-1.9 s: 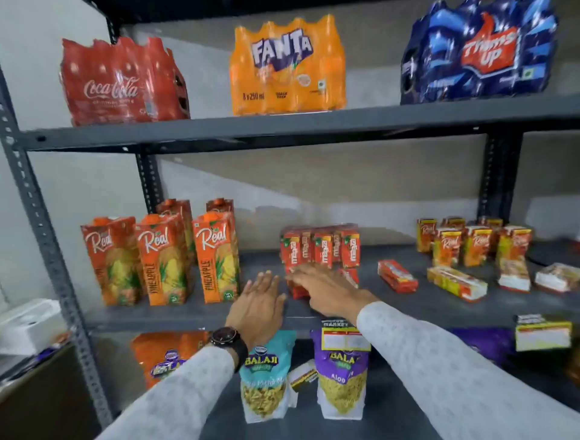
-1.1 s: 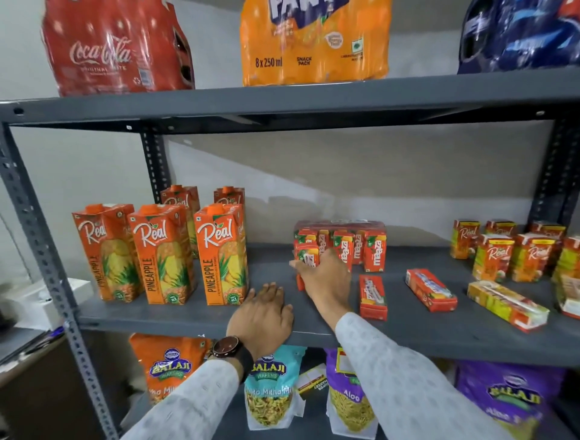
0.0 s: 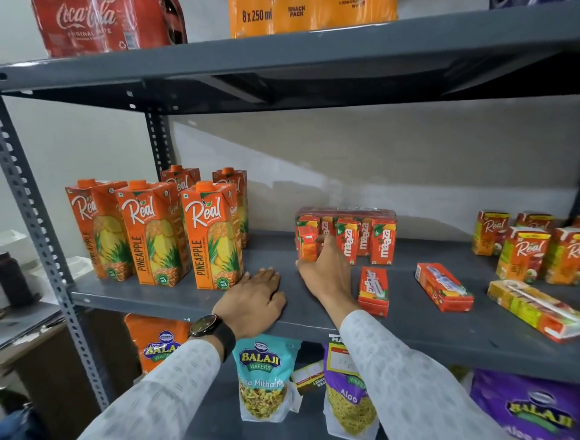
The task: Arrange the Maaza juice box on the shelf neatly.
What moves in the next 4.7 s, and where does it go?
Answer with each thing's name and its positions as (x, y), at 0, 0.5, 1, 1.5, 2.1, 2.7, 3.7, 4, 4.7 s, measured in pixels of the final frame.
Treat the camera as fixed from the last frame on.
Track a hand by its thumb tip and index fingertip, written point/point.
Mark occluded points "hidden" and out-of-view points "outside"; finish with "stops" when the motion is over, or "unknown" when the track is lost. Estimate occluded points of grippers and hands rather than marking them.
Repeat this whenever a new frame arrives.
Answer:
small red Maaza juice box: (373, 290) (373, 290) (373, 290) (375, 297) (352, 258) stops
small red Maaza juice box: (444, 287) (444, 287) (444, 287) (444, 287) (444, 287) (444, 287) (444, 287) (429, 276) (395, 253)
left hand: (281, 291)/(278, 269) (281, 291)/(278, 270) (282, 292)/(279, 271) (296, 289)/(284, 267) stops
right hand: (295, 260)/(315, 243) (306, 254)/(314, 237) (312, 248)/(330, 221) (387, 288)/(350, 286) (326, 258)/(364, 247) (332, 264)/(357, 245) (349, 256)/(364, 231) (401, 258)/(388, 228) (382, 267)/(410, 255)

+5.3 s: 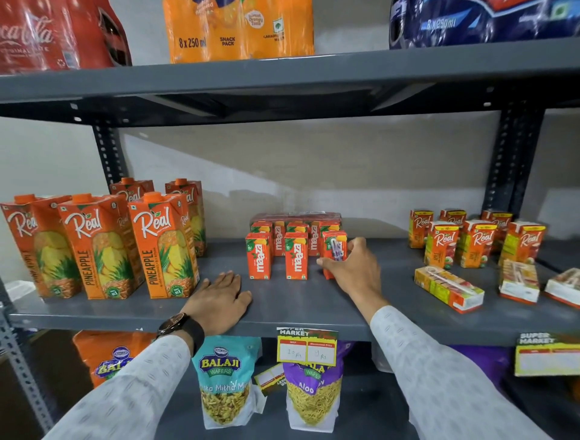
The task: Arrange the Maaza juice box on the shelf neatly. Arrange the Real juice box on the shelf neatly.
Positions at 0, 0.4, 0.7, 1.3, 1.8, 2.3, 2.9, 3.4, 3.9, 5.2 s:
small orange Real juice box: (565, 287) (565, 287) (565, 287) (565, 287) (565, 287) (565, 287) (558, 286) (572, 253) (560, 257) (572, 256)
left hand: (248, 291)/(239, 273) (247, 291)/(238, 272) (247, 290)/(237, 271) (247, 290)/(237, 272) (246, 290)/(237, 274) (404, 302)/(390, 288) (420, 292)/(397, 273) stops
right hand: (316, 258)/(344, 249) (315, 257)/(344, 247) (312, 257)/(341, 247) (328, 255)/(336, 242) (334, 256)/(349, 235) (437, 264)/(417, 247) (577, 291)/(545, 276) (547, 251)/(575, 253) (545, 264)/outside (541, 262)/(563, 254)

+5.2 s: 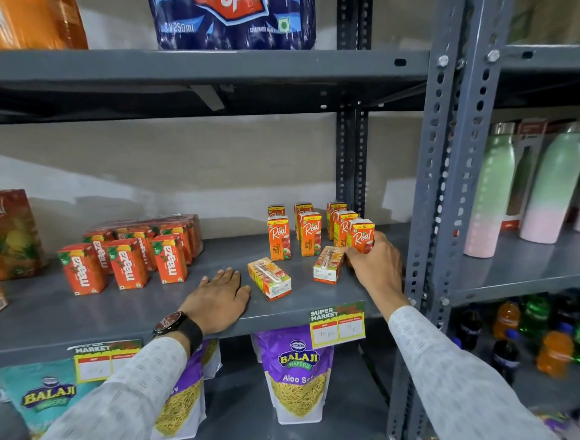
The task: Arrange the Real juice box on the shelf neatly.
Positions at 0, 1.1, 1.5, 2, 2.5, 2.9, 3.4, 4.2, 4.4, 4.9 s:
small orange Real juice box: (329, 264) (309, 266) (316, 241) (316, 244) (318, 242) (315, 243) stops
right hand: (346, 247)/(365, 237) (319, 271)/(299, 248) (300, 248)/(329, 232) (302, 250)/(330, 228) (305, 253)/(329, 226) (306, 248)/(336, 218) (301, 253)/(335, 222) (310, 243)/(308, 222) (289, 276)/(258, 258) (280, 283)/(244, 266)

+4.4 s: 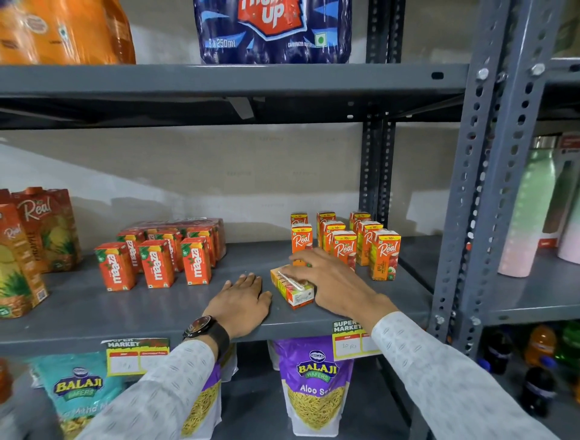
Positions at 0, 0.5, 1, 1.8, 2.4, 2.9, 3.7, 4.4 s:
small orange Real juice box: (292, 286) (289, 289) (302, 257) (301, 254) (299, 254) (302, 254) (303, 252) (305, 257)
left hand: (267, 292)/(259, 275) (262, 291)/(256, 276) (263, 292)/(257, 277) (263, 291)/(257, 276) (262, 291)/(256, 278) (263, 291)/(257, 277) (263, 291)/(258, 276) (307, 271)/(284, 251)
right hand: (313, 285)/(283, 265) (304, 292)/(269, 272) (281, 263)/(314, 254) (286, 264)/(317, 236) (285, 261)/(318, 227) (288, 263)/(319, 231) (288, 249)/(317, 229) (394, 252)/(417, 233)

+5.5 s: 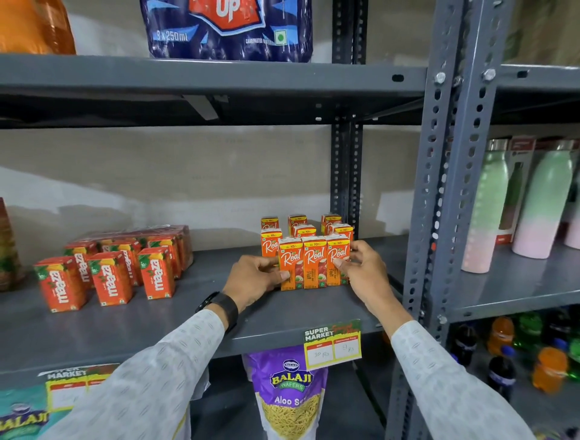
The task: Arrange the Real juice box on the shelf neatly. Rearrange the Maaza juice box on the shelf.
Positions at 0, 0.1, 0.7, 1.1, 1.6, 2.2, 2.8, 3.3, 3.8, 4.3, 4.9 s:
small red Maaza juice box: (61, 284) (61, 284) (61, 284) (61, 284) (61, 284) (61, 284) (61, 284) (61, 284) (76, 284) (82, 282) (60, 303)
small red Maaza juice box: (111, 279) (111, 279) (111, 279) (111, 279) (111, 279) (111, 279) (111, 279) (111, 279) (111, 279) (108, 279) (90, 298)
small red Maaza juice box: (157, 273) (157, 273) (157, 273) (157, 273) (157, 273) (157, 273) (157, 273) (157, 273) (153, 278) (139, 276) (125, 295)
small orange Real juice box: (338, 260) (338, 266) (336, 287) (336, 287) (336, 287) (335, 286) (329, 286) stops
small orange Real juice box: (314, 262) (314, 268) (308, 291) (307, 290) (306, 291) (307, 290) (301, 289) stops
small orange Real juice box: (291, 264) (290, 270) (279, 292) (277, 291) (277, 292) (277, 292) (271, 293) stops
left hand: (290, 276)/(286, 264) (288, 280)/(285, 268) (275, 306)/(273, 287) (273, 304)/(270, 284) (274, 306)/(270, 285) (278, 308)/(271, 287) (205, 286)/(202, 260) (14, 294)/(3, 267) (71, 288)/(77, 272) (76, 284)/(85, 268) (55, 304)/(66, 290)
right hand: (335, 257)/(342, 244) (335, 262)/(341, 248) (332, 285)/(339, 269) (336, 283)/(341, 267) (333, 287)/(341, 269) (334, 287)/(339, 266) (314, 250)/(326, 226) (134, 279)/(147, 253) (143, 282)/(155, 265) (130, 279)/(142, 261) (113, 300)/(127, 281)

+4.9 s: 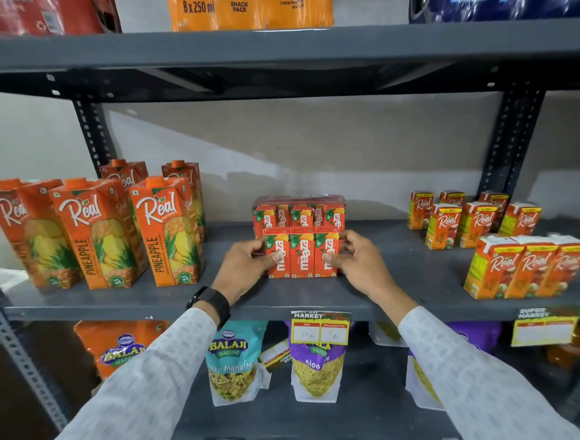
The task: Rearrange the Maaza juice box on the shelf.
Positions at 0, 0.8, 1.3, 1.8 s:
small red Maaza juice box: (276, 254) (274, 269) stops
small red Maaza juice box: (302, 253) (303, 269) stops
small red Maaza juice box: (326, 253) (331, 269) stops
left hand: (282, 255)/(279, 244) (280, 270)/(279, 261) (280, 268)/(277, 259) (273, 268)/(257, 242)
right hand: (323, 256)/(329, 241) (328, 270)/(336, 252) (328, 270)/(336, 251) (326, 274)/(344, 241)

